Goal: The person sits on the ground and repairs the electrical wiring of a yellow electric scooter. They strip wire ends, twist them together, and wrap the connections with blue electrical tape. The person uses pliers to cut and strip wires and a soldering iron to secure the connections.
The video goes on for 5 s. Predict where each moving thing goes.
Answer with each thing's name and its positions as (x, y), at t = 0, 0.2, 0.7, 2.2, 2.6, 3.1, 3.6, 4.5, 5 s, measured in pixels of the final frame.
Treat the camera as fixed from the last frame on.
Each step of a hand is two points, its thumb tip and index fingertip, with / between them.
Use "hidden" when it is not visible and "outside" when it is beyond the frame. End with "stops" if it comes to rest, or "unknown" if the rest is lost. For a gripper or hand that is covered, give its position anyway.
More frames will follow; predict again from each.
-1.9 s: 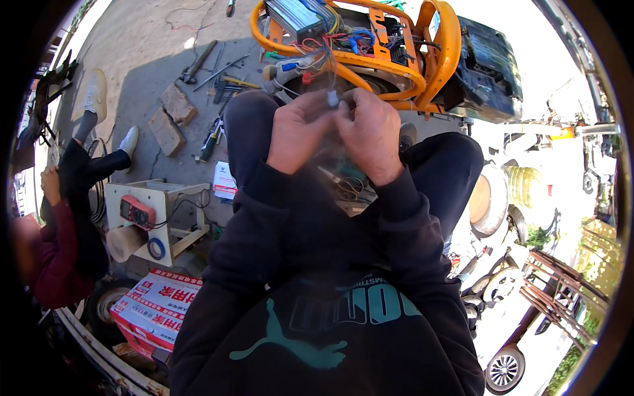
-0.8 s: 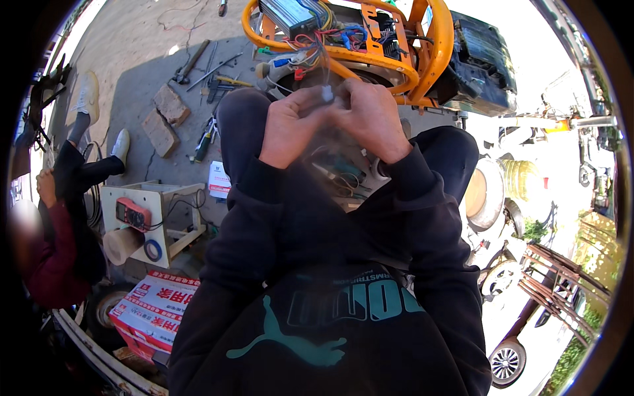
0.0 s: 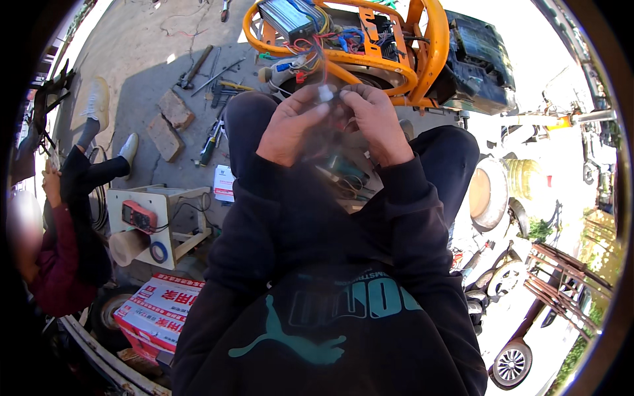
white plug connector with wires: (325, 93) (327, 92) (334, 89) (326, 91) (333, 94) (329, 97) (324, 98) (319, 113) (318, 116)
left hand: (325, 109)/(332, 89) (327, 104)/(336, 85) (331, 91)/(342, 80) (325, 94)/(330, 80) (323, 95)/(334, 79) (322, 94)/(331, 82) (327, 123)/(335, 105) (326, 140)/(329, 123) (330, 144)/(329, 138)
right hand: (343, 94)/(336, 100) (337, 107)/(331, 110) (355, 111)/(344, 113) (352, 107)/(353, 104) (340, 123)/(332, 122) (364, 168)/(350, 154) (370, 136)/(370, 129) (364, 152)/(371, 157) (348, 188)/(350, 187)

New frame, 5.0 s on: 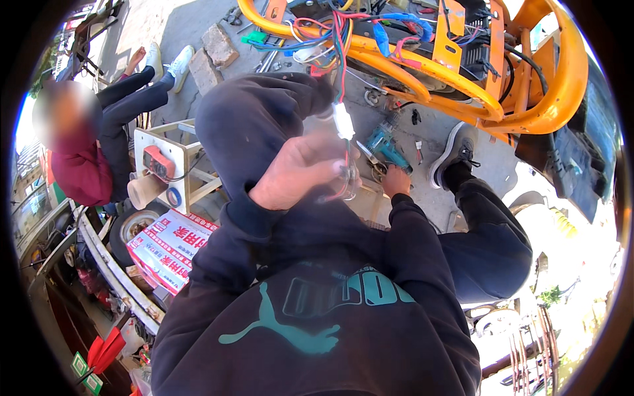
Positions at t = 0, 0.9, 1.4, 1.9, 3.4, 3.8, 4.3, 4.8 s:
white plug connector with wires: (343, 122) (323, 124) (346, 117) (365, 124) (359, 122) (352, 115) (330, 104) (311, 111)
large metal scissors: (372, 160) (376, 158) (390, 222) (338, 198) (373, 256) (364, 262) (286, 318) (262, 293)
left hand: (344, 169)/(352, 152) (316, 204)/(332, 190) (336, 186)/(346, 176) (349, 169)/(354, 164) (343, 140)/(360, 115) (333, 172)/(340, 150) (294, 154)/(300, 144) (279, 164)/(281, 154)
right hand: (388, 171)/(391, 171) (377, 168)/(391, 158) (376, 203)/(391, 188) (362, 173)/(382, 163) (363, 198)/(383, 180) (365, 191)/(385, 175) (345, 236)/(359, 192) (324, 238)/(339, 215)

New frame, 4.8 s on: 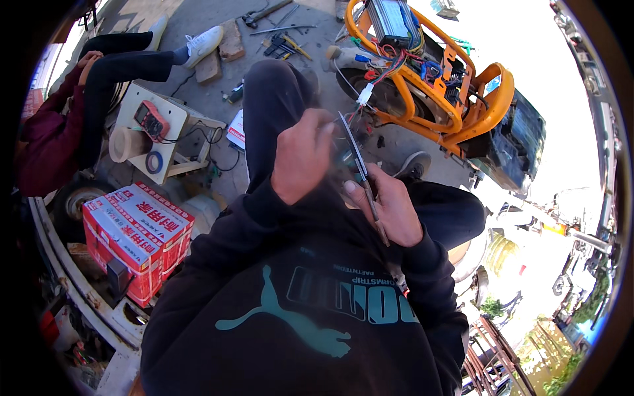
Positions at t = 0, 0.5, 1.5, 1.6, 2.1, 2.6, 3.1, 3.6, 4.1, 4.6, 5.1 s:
large metal scissors: (364, 176) (361, 167) (373, 188) (377, 188) (369, 184) (373, 171) (403, 180) (373, 180) (373, 172) (399, 170) (407, 196)
left hand: (327, 125)/(328, 119) (326, 124)/(326, 120) (344, 135)/(341, 129) (342, 133)/(340, 128) (336, 130)/(338, 130) (335, 132)/(336, 131) (333, 130)/(340, 133) (337, 132)/(339, 129) (336, 135)/(339, 134) (328, 137)/(336, 135) (337, 166)/(340, 164)
right hand: (349, 188)/(356, 176) (351, 177)/(360, 170) (362, 199)/(365, 188) (365, 198)/(368, 185) (357, 199)/(362, 184) (363, 180)/(373, 175) (379, 190)/(382, 177) (364, 192)/(371, 183) (367, 182)/(379, 177) (396, 184)/(406, 175) (403, 190)/(398, 176)

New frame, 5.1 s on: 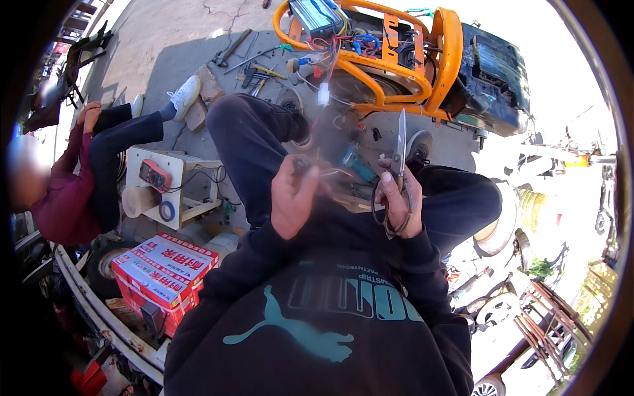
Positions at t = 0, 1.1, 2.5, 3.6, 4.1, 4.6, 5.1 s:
large metal scissors: (396, 176) (362, 173) (364, 162) hidden hidden hidden hidden
left hand: (314, 168)/(317, 166) (314, 151)/(313, 141) (322, 147)/(323, 124) (339, 143)/(341, 142) (353, 179)/(352, 172) (350, 175)/(348, 177) (357, 175)/(355, 171)
right hand: (388, 172)/(382, 160) (357, 187)/(362, 171) (353, 172)/(361, 169) (340, 184)/(342, 183) (340, 184)/(340, 180) (343, 190)/(343, 186) (347, 187)/(348, 184)

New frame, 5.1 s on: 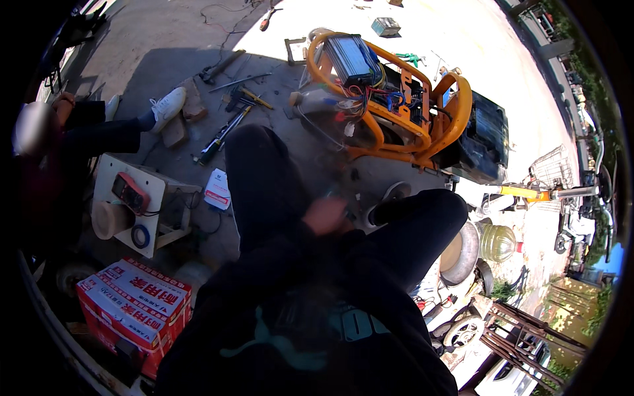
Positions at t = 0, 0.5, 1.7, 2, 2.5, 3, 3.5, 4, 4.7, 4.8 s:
left hand: (341, 214)/(338, 210) (367, 208)/(374, 199) (457, 137)/(455, 127) (459, 139)/(453, 130) (461, 129)/(489, 103) (454, 136)/(479, 100) (452, 135)/(473, 94) (450, 140)/(472, 101) (465, 144)/(480, 110) (467, 141)/(478, 109)
right hand: (324, 225)/(324, 221) (466, 203)/(469, 199) (473, 146)/(492, 138) (471, 148)/(481, 143) (473, 142)/(505, 139) (470, 146)/(511, 140) (505, 152)/(530, 147) (605, 193)/(599, 197) (597, 200)/(594, 205) (599, 197)/(597, 203)

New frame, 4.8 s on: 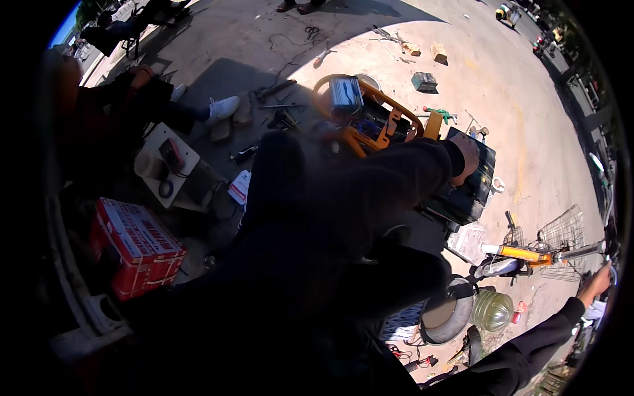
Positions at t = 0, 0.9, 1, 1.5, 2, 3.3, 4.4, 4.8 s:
blue wire connector: hidden hidden hidden hidden (337, 133) (349, 132) (367, 125) (362, 131)
left hand: (455, 183)/(471, 154) (329, 139)/(330, 137) (331, 138)/(332, 138) (341, 132)/(348, 138) (342, 143)/(340, 137) (326, 124)/(330, 113) (335, 118)/(336, 110) (328, 122)/(332, 116)
right hand: (609, 261)/(607, 270) (327, 155)/(331, 138) (329, 141)/(333, 122) (341, 120)/(351, 119) (353, 130)/(359, 129) (344, 138)/(343, 132) (362, 131)/(355, 126) (357, 137)/(357, 131)

